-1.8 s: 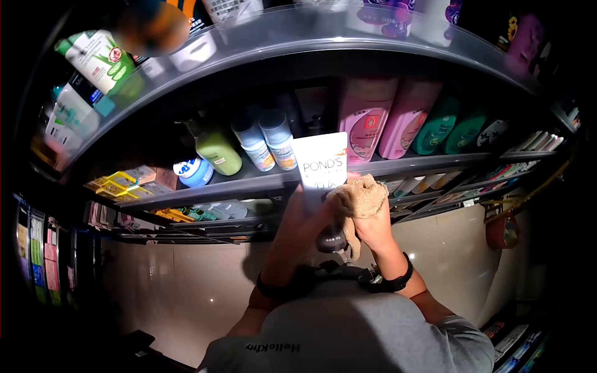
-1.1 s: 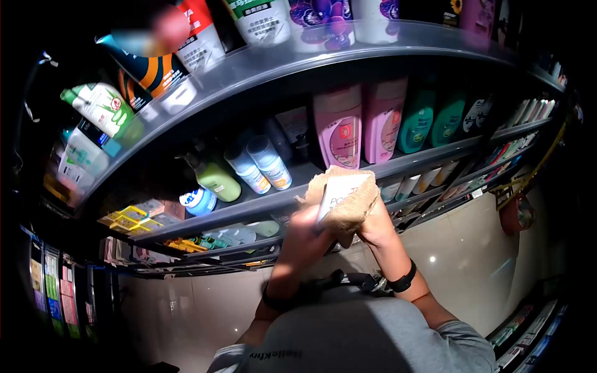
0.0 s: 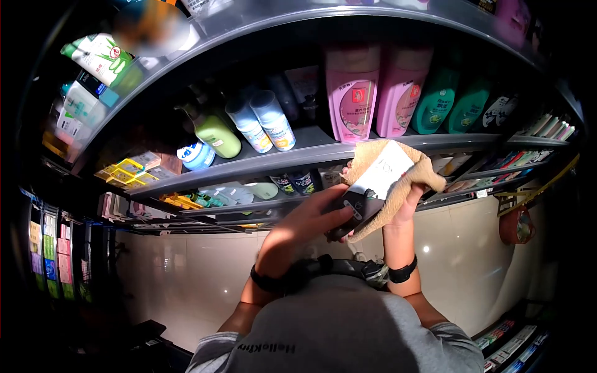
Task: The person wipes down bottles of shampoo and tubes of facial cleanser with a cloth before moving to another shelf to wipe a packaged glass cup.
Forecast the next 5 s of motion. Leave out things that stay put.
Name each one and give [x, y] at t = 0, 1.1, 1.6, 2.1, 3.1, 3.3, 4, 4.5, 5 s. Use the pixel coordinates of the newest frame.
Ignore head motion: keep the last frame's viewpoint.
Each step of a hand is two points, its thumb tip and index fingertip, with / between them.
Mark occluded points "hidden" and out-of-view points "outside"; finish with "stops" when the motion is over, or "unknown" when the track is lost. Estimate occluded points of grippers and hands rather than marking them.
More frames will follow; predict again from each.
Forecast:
Pond's facial cleanser tube: [370, 186] [355, 191] [349, 188] [358, 195] [369, 203] [367, 197] [354, 181] [302, 190] [291, 173]
tan cleaning cloth: [401, 186] [387, 193] [340, 230] [352, 230] [356, 225] [360, 224] [356, 207] [339, 191] [329, 192]
left hand: [348, 208]/[358, 195] [335, 216]/[342, 206] [311, 206]/[325, 204] [318, 209]/[329, 213] [338, 248]/[333, 201] [339, 242]/[334, 194] [328, 229]/[327, 195] [304, 188]/[302, 177] [275, 173]/[279, 160]
right hand: [424, 172]/[377, 149] [380, 193]/[366, 162] [324, 220]/[331, 172] [323, 221]/[323, 183] [349, 214]/[332, 181] [338, 209]/[331, 177] [318, 202]/[331, 164] [307, 198]/[317, 170] [313, 188]/[313, 166]

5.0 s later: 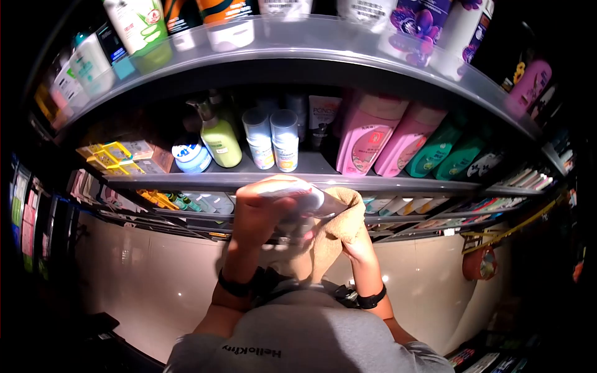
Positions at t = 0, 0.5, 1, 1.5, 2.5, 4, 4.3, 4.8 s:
Pond's facial cleanser tube: [306, 200] [320, 168] [326, 143] [316, 142] stops
tan cleaning cloth: [338, 222] [352, 204] [386, 206] [405, 226] [391, 234] [368, 213] [366, 212] [368, 187]
left hand: [297, 198]/[301, 185] [320, 168]/[322, 151] [334, 131]/[322, 116] [316, 129]/[300, 120] [462, 365]/[508, 370] [341, 201]/[349, 198] [342, 198]/[345, 192] [366, 201]/[360, 181]
right hand: [325, 217]/[323, 195] [353, 199]/[346, 184] [397, 200]/[392, 184] [422, 217]/[414, 204] [411, 225]/[402, 214] [423, 221]/[390, 204] [391, 207]/[379, 222] [384, 195]/[394, 184]

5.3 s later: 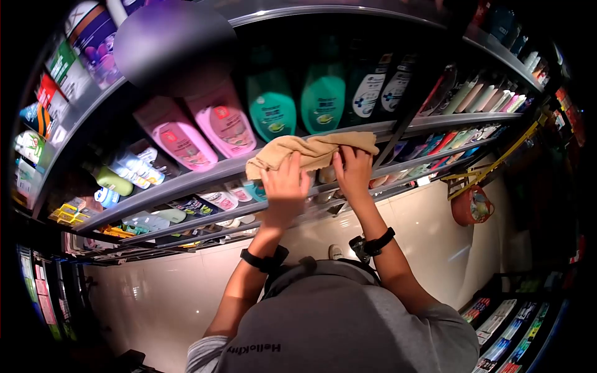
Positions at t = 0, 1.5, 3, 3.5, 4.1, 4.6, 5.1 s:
tan cleaning cloth: [311, 150] [360, 46] [310, 45] [167, 89] [368, 37] [368, 45] [379, 137]
left hand: [303, 168]/[297, 149] [435, 63]/[440, 28] [374, 31]/[371, 4] [159, 82]/[133, 65] [440, 51]/[446, 22] [426, 48]/[440, 23] [439, 150]/[451, 144]
right hand: [336, 152]/[341, 140] [431, 65]/[450, 36] [403, 40]/[414, 16] [201, 79]/[189, 30] [462, 48]/[469, 23] [444, 49]/[471, 30] [433, 143]/[436, 123]

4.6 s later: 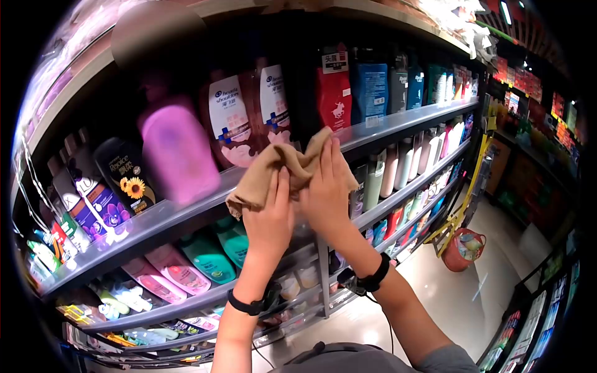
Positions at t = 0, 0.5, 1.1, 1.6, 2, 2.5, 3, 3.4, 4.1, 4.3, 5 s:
tan cleaning cloth: [291, 170] [329, 245] [369, 272] [366, 258] [347, 289] [348, 317] [348, 317] [350, 318] [361, 337] [350, 333] [373, 275]
left hand: [283, 195]/[283, 167] [335, 264]/[342, 256] [367, 283]/[374, 275] [368, 173]/[357, 159] [356, 259]/[351, 252] [350, 335]/[347, 334] [354, 330]/[348, 330] [362, 335]/[360, 337] [356, 338]/[362, 338] [350, 336]/[354, 334] [399, 295]/[396, 289]
right hand: [306, 180]/[322, 146] [335, 257]/[336, 237] [383, 250]/[373, 244] [395, 217]/[383, 213] [381, 231]/[377, 240] [382, 315]/[383, 316] [358, 322]/[355, 320] [359, 321]/[355, 318] [357, 336]/[363, 336] [353, 334]/[358, 334] [379, 273]/[368, 267]

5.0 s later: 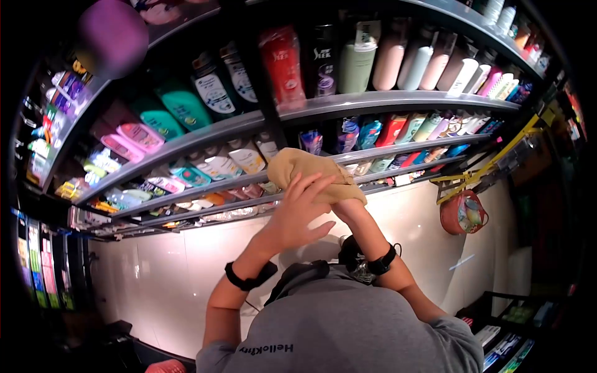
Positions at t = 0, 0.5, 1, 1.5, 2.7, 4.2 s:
tan cleaning cloth: [315, 174] [372, 121] [384, 116] [388, 128] [408, 105] [417, 127]
pale green pump shampoo bottle: [357, 63] [357, 63] [357, 63] [357, 63] [381, 89] [364, 108]
left hand: [326, 216]/[326, 205] [351, 112]/[349, 104] [363, 82]/[359, 86] [363, 97]/[359, 89] [395, 90]/[381, 57] [413, 108]/[384, 51]
right hand: [325, 175]/[320, 163] [348, 128]/[341, 106] [386, 101]/[367, 89] [403, 116]/[388, 111] [397, 89]/[399, 82] [428, 96]/[402, 91]

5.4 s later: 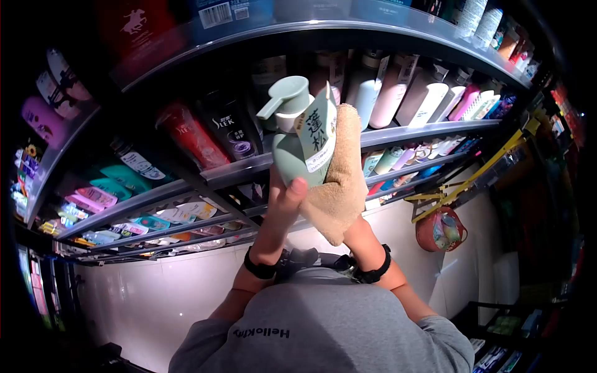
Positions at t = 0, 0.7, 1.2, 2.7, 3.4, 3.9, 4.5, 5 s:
tan cleaning cloth: [341, 182] [369, 176] [367, 189] [347, 184] [352, 199] [375, 180] [370, 175] [363, 163]
pale green pump shampoo bottle: [300, 149] [302, 194] [304, 196] [302, 197] [308, 202] [317, 208] [320, 197] [314, 190]
left hand: [297, 176]/[294, 131] [301, 205]/[301, 174] [309, 214]/[303, 172] [302, 199]/[300, 184] [280, 221]/[294, 208] [292, 212]/[304, 199] [317, 202]/[314, 181] [305, 189]/[307, 177]
right hand: [299, 190]/[318, 145] [354, 190]/[358, 148] [347, 201]/[344, 167] [325, 191]/[322, 162] [323, 219]/[328, 181] [352, 189]/[345, 154] [340, 185]/[328, 153] [332, 168]/[323, 136]

